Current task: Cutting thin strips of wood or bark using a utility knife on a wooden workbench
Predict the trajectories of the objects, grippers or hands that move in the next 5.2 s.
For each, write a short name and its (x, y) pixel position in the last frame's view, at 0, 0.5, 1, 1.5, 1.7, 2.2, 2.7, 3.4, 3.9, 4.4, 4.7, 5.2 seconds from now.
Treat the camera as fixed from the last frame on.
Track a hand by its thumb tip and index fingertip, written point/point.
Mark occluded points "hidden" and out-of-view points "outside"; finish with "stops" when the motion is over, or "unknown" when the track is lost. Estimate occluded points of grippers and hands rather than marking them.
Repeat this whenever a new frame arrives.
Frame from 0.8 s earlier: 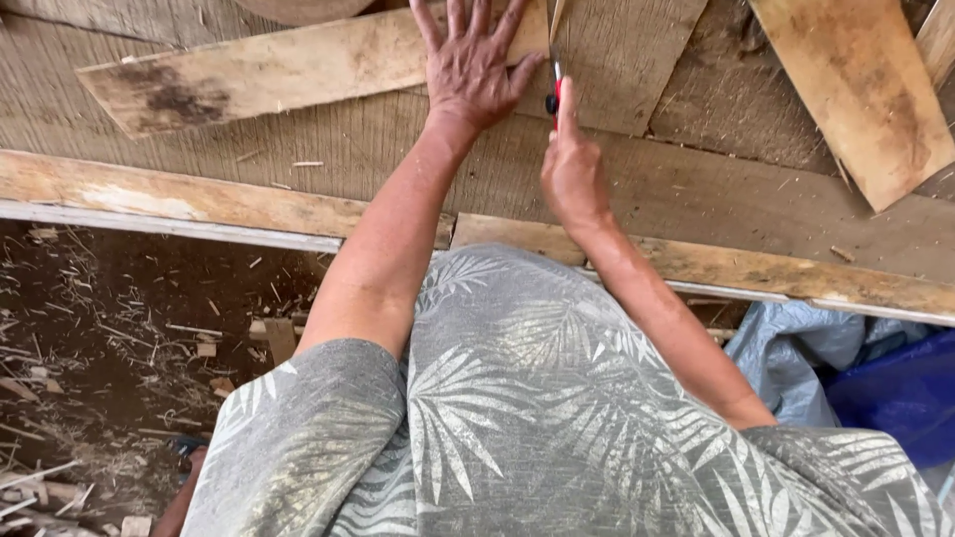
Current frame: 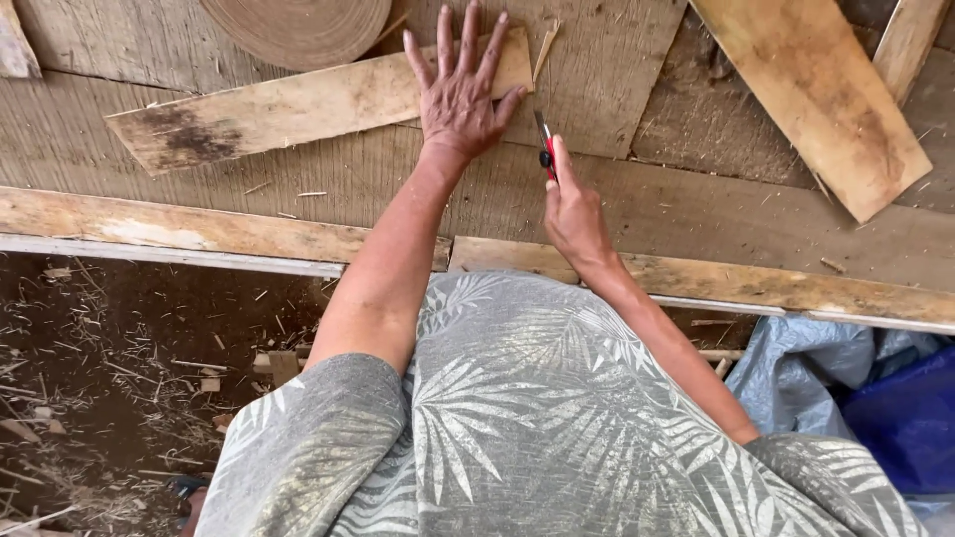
red utility knife: (548, 152) (545, 114) (545, 142) (615, 174) (618, 169) (621, 169) (612, 160) (493, 56) (602, 144) (645, 214) (594, 134) (583, 114)
pale wood strip with dark-stained end: (321, 104) (314, 107) (316, 106) (340, 97) (340, 95) (335, 97) (369, 109) (346, 106) (344, 102) (347, 127) (482, 102) outside
thin wood sliver: (546, 49) (546, 49) (546, 49) (546, 49) hidden hidden hidden hidden (581, 137) hidden hidden hidden
left hand: (528, 84)/(503, 15) (526, 86)/(503, 17) (527, 87)/(503, 18) (550, 77)/(544, 20) (551, 61)/(546, 48) (547, 59)/(539, 61) (470, 140)/(471, 128) (450, 123)/(436, 62) (452, 121)/(437, 58) (458, 110)/(460, 103) (506, 72)/(511, 56) outside
right hand: (552, 180)/(563, 135) (550, 145)/(556, 95) (550, 175)/(560, 132) (599, 191)/(608, 171) (602, 186)/(612, 164) (605, 185)/(616, 164) (593, 173)/(602, 163) (510, 83)/(517, 73) (580, 163)/(594, 154) (613, 238)/(631, 220) (543, 164)/(569, 158) (538, 154)/(561, 148)

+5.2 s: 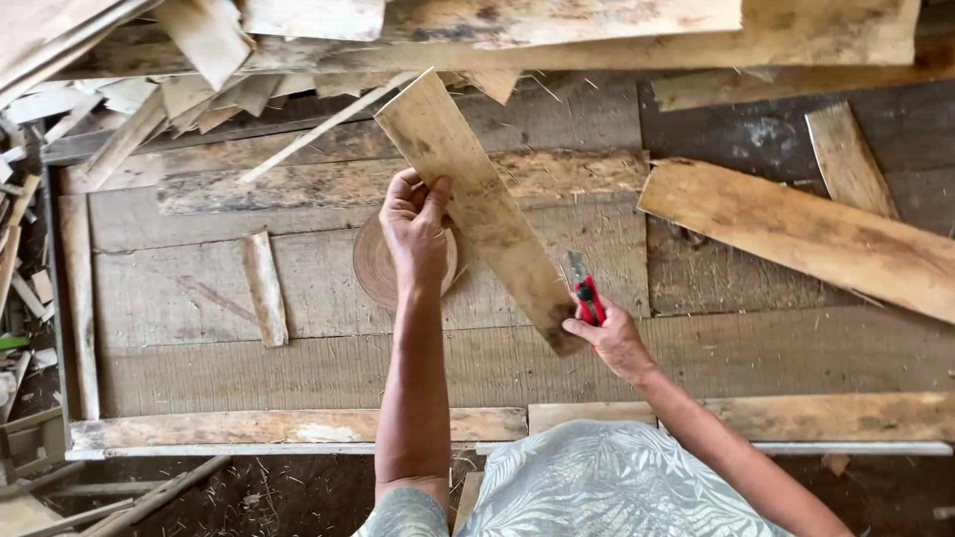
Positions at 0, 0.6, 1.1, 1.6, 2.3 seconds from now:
red utility knife: (586, 294) (645, 303) (728, 276) (803, 206) (791, 122)
pale wood strip with dark-stained end: (485, 209) (529, 258) (584, 258) (618, 198) (622, 142)
left hand: (448, 179)/(440, 171) (434, 194)/(431, 189) (460, 234)/(452, 220) (471, 199)/(456, 188) (468, 154)/(447, 139)
right hand: (564, 326)/(580, 318) (620, 330)/(635, 321) (710, 283)/(724, 271) (759, 218)/(778, 208) (746, 141)/(765, 125)

